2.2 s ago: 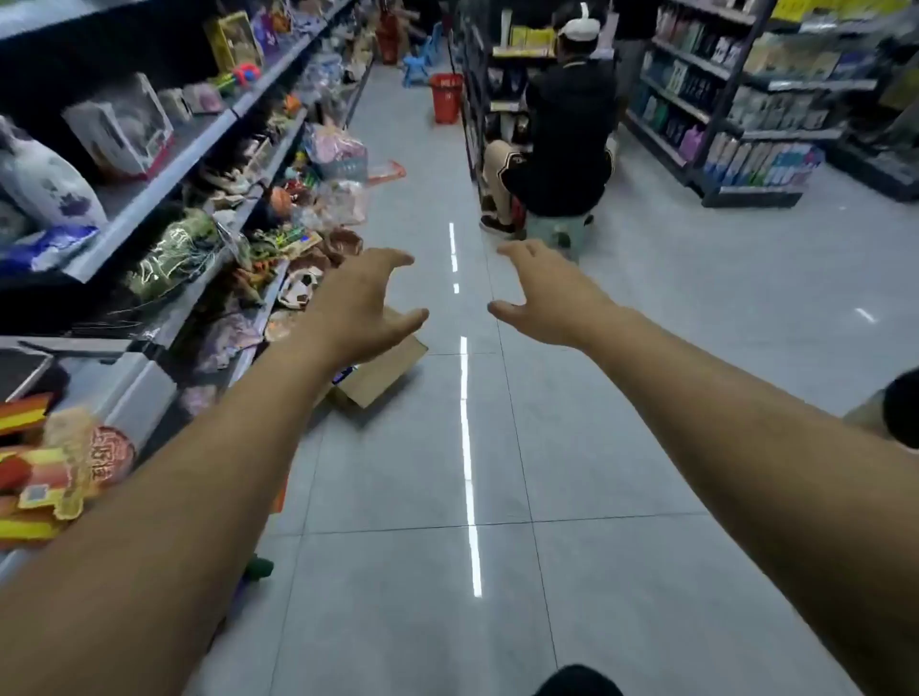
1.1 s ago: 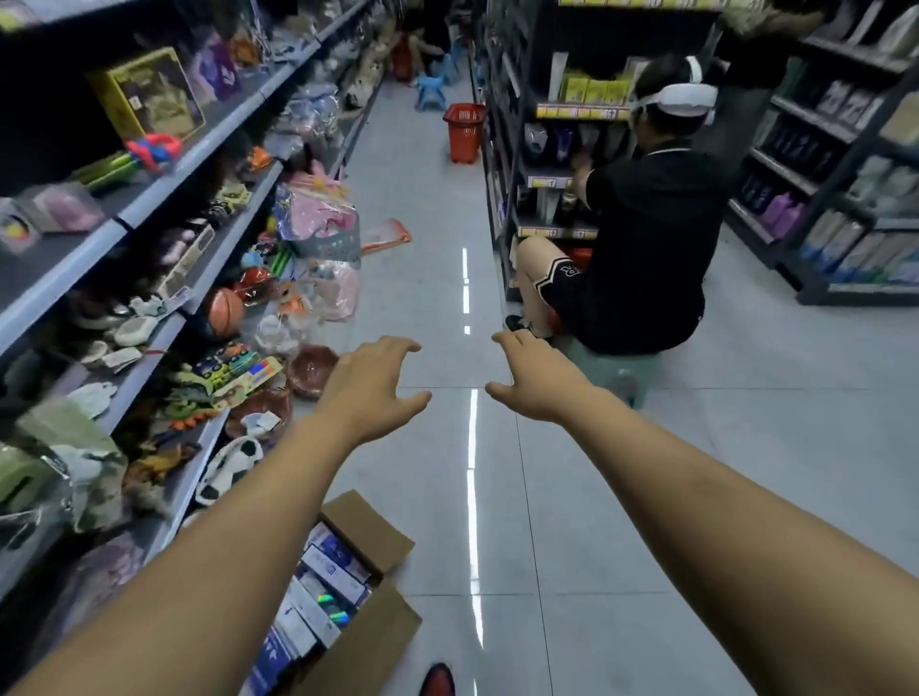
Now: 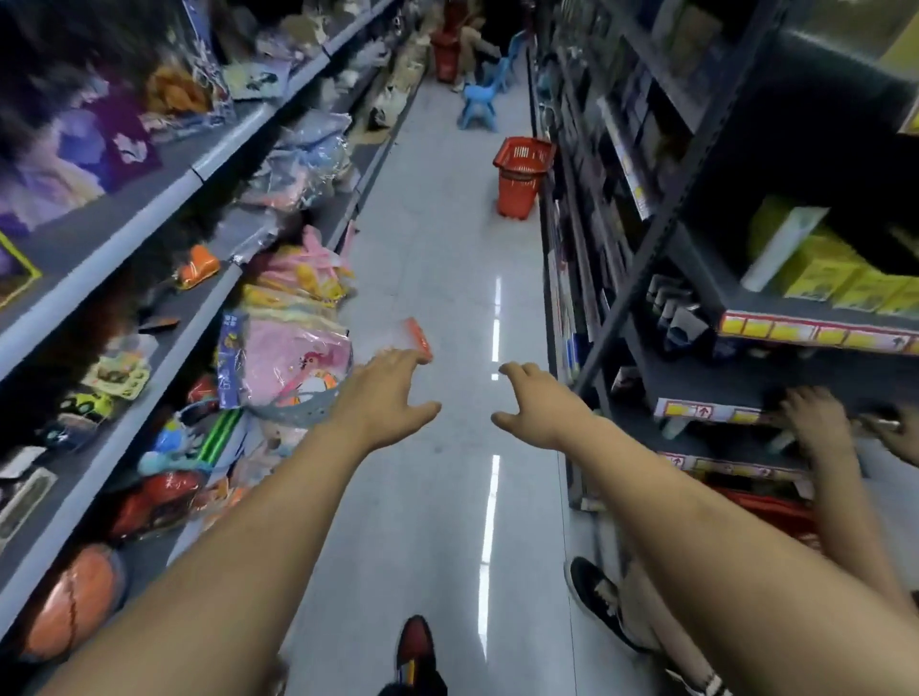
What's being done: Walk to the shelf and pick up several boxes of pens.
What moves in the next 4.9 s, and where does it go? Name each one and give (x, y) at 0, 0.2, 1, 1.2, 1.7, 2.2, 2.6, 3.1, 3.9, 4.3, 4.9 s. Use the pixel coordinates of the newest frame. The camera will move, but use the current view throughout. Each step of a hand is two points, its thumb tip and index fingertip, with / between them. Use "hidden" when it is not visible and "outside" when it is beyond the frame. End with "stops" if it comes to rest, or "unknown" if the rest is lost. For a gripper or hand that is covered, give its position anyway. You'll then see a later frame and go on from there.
left hand: (439, 402)/(423, 359) (449, 281)/(440, 255) (475, 116)/(467, 106) (471, 89)/(466, 81) (470, 50)/(465, 46) (454, 24)/(450, 20) outside outside outside (418, 2)/(410, 4) (420, 65)/(411, 64)
right hand: (494, 410)/(504, 364) (498, 293)/(510, 261) (495, 125)/(499, 113) (491, 96)/(497, 86) (483, 61)/(488, 56) (468, 29)/(470, 23) (466, 6)/(471, 2) outside outside (420, 4)/(412, 4) (420, 63)/(413, 63)

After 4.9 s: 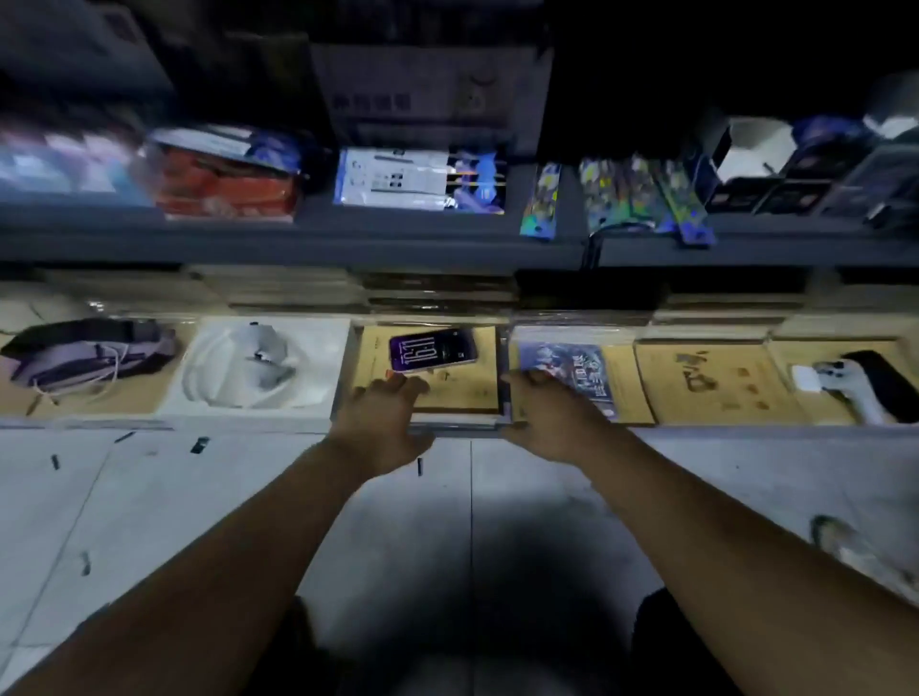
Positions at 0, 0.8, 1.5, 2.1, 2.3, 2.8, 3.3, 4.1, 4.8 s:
blue and white pen packs: (419, 181) (419, 181) (419, 181) (419, 181) (419, 181) (432, 206) (436, 201) (431, 208) (403, 288)
left hand: (435, 436)/(427, 383) (406, 506)/(389, 431) (417, 294)/(404, 233) (437, 193)/(408, 149) (438, 195)/(421, 160) (461, 220)/(428, 171) (456, 211)/(412, 191) (469, 236)/(409, 201) (428, 306)/(415, 256)
right hand: (501, 433)/(509, 382) (465, 502)/(471, 410) (455, 308)/(472, 239) (498, 165)/(504, 161) (495, 183)/(480, 161) (525, 212)/(504, 176) (482, 239)/(471, 225) (482, 229)/(475, 231) (374, 244)/(372, 244)

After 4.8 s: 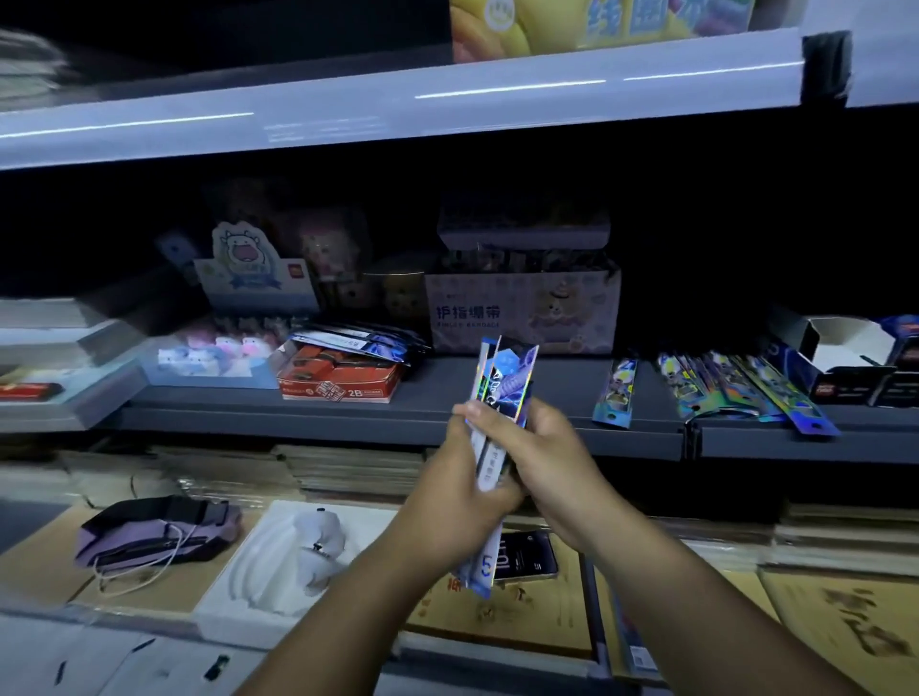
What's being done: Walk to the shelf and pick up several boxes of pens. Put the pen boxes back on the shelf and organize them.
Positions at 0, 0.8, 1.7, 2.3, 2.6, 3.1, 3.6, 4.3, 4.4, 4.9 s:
blue and white pen packs: (491, 456) (515, 478) (505, 474) (499, 471) (480, 474) (310, 411) (241, 411) (273, 412) (277, 412) (329, 430)
blue and white pen packs: (359, 340) (359, 340) (359, 340) (359, 340) (359, 340) (359, 340) (332, 337) (349, 323) (358, 312) (358, 471)
left hand: (518, 476)/(506, 423) (557, 517)/(564, 533) (520, 479)/(548, 511) (543, 538)/(540, 531) (525, 522)/(533, 520) (347, 411)/(352, 412) (284, 399)/(279, 398) (310, 402)/(307, 402) (315, 402)/(308, 402) (323, 408)/(346, 437)
right hand: (470, 407)/(465, 409) (483, 410)/(473, 396) (484, 415)/(475, 395) (459, 434)/(470, 412) (442, 438)/(449, 443) (356, 334)/(375, 323) (358, 350)/(362, 344) (391, 339)/(377, 314) (405, 331)/(387, 298) (393, 405)/(370, 393)

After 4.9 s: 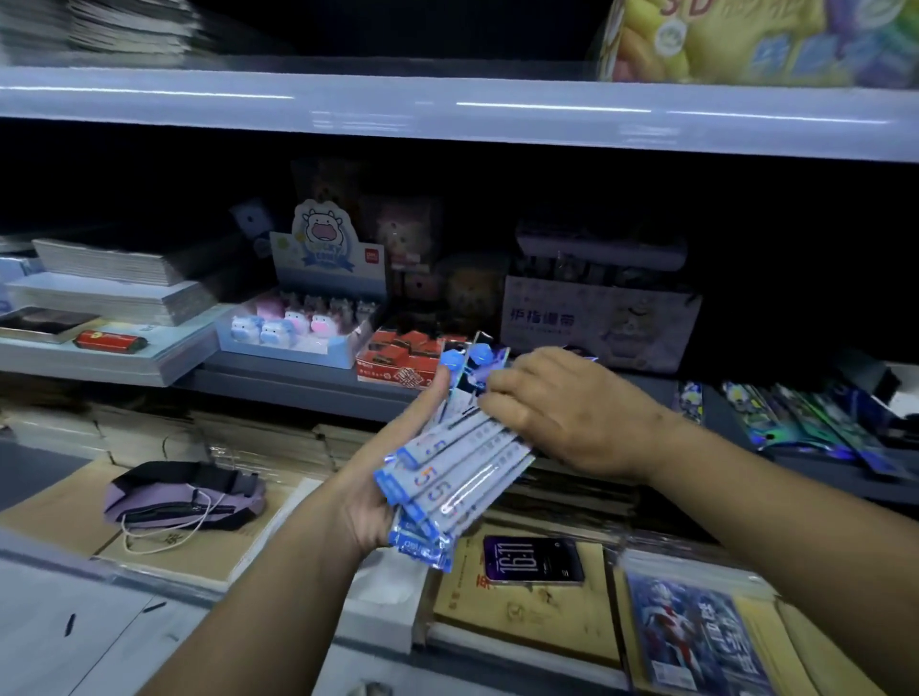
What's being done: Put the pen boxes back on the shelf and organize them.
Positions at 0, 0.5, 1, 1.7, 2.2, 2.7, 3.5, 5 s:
blue and white pen packs: (449, 416) (518, 474) (547, 468) (600, 531) (576, 533) (574, 475) (566, 520) (587, 367)
blue and white pen packs: (467, 459) (520, 477) hidden hidden hidden hidden hidden hidden
left hand: (455, 394)/(476, 425) (552, 525)/(581, 494) (585, 532)/(570, 502) (633, 574)/(610, 550) (592, 566)/(570, 550) (613, 511)/(586, 498) (548, 570)/(558, 568) (593, 404)/(567, 335)
right hand: (505, 399)/(482, 385) (523, 425)/(504, 407) (598, 392)/(614, 356) (635, 423)/(608, 436) (616, 417)/(582, 447) (654, 406)/(613, 402) (597, 522)/(573, 471) (615, 353)/(620, 362)

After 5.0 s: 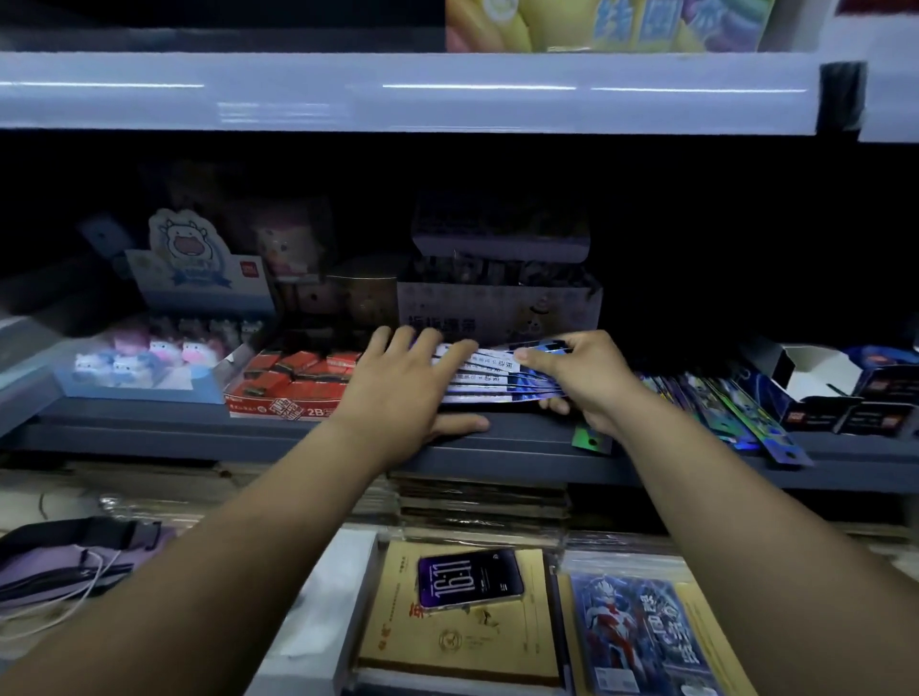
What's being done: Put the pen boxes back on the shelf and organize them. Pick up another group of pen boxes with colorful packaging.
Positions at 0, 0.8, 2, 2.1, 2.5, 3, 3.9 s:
blue and white pen packs: (481, 376) (478, 385) (477, 386) (478, 385) (478, 382) (475, 383) (452, 384)
left hand: (489, 417)/(463, 340) (499, 411)/(471, 363) (461, 402)/(457, 368) (460, 400)/(455, 369) (468, 406)/(457, 363) (466, 400)/(446, 359) (640, 430)/(628, 388)
right hand: (516, 355)/(523, 364) (501, 413)/(498, 378) (493, 408)/(505, 377) (491, 407)/(506, 377) (488, 405)/(504, 369) (493, 405)/(509, 366) (696, 436)/(702, 394)

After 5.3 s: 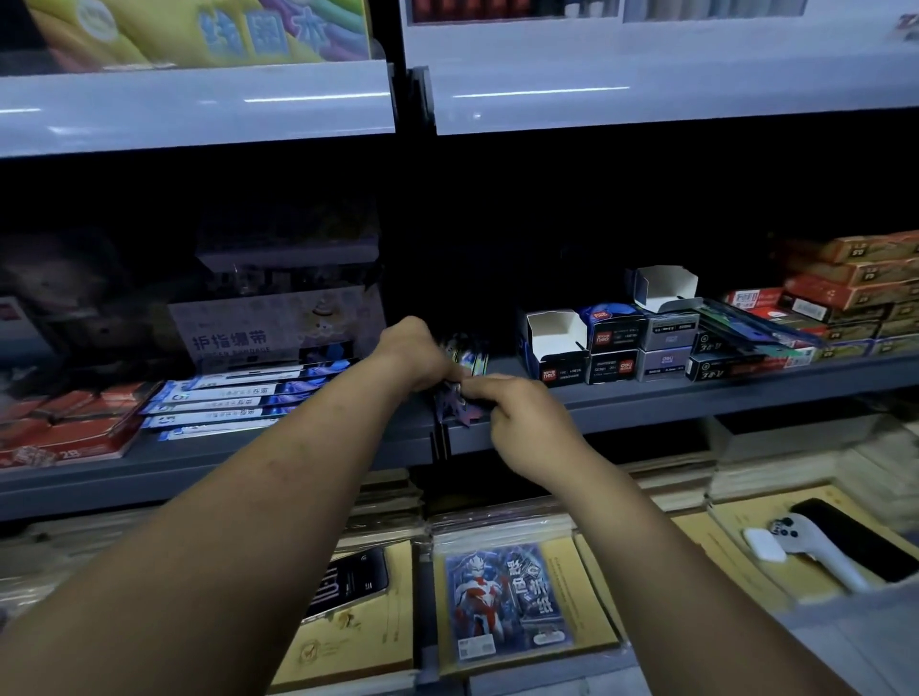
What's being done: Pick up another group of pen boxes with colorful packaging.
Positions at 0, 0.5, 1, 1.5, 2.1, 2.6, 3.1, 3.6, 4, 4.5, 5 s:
colorful holographic pen packs: (464, 376) (472, 393) (480, 368) (472, 390) (489, 437) (459, 488) (416, 552) (266, 515) (241, 502) (225, 506) (216, 494)
left hand: (473, 374)/(432, 356) (473, 392)/(438, 366) (487, 399)/(469, 381) (505, 426)/(489, 412) (515, 479)/(507, 424) (412, 483)/(441, 377) (398, 526)/(396, 488) (259, 568)/(259, 510) (223, 554)/(235, 494) (212, 549)/(225, 484) (234, 537)/(216, 500)
right hand: (508, 406)/(465, 382) (509, 401)/(485, 389) (499, 388)/(482, 382) (487, 389)/(490, 406) (478, 410)/(468, 424) (427, 462)/(437, 492) (378, 527)/(406, 542) (352, 456)/(346, 441) (351, 484)/(358, 460) (322, 465)/(345, 475) (345, 392)/(333, 402)

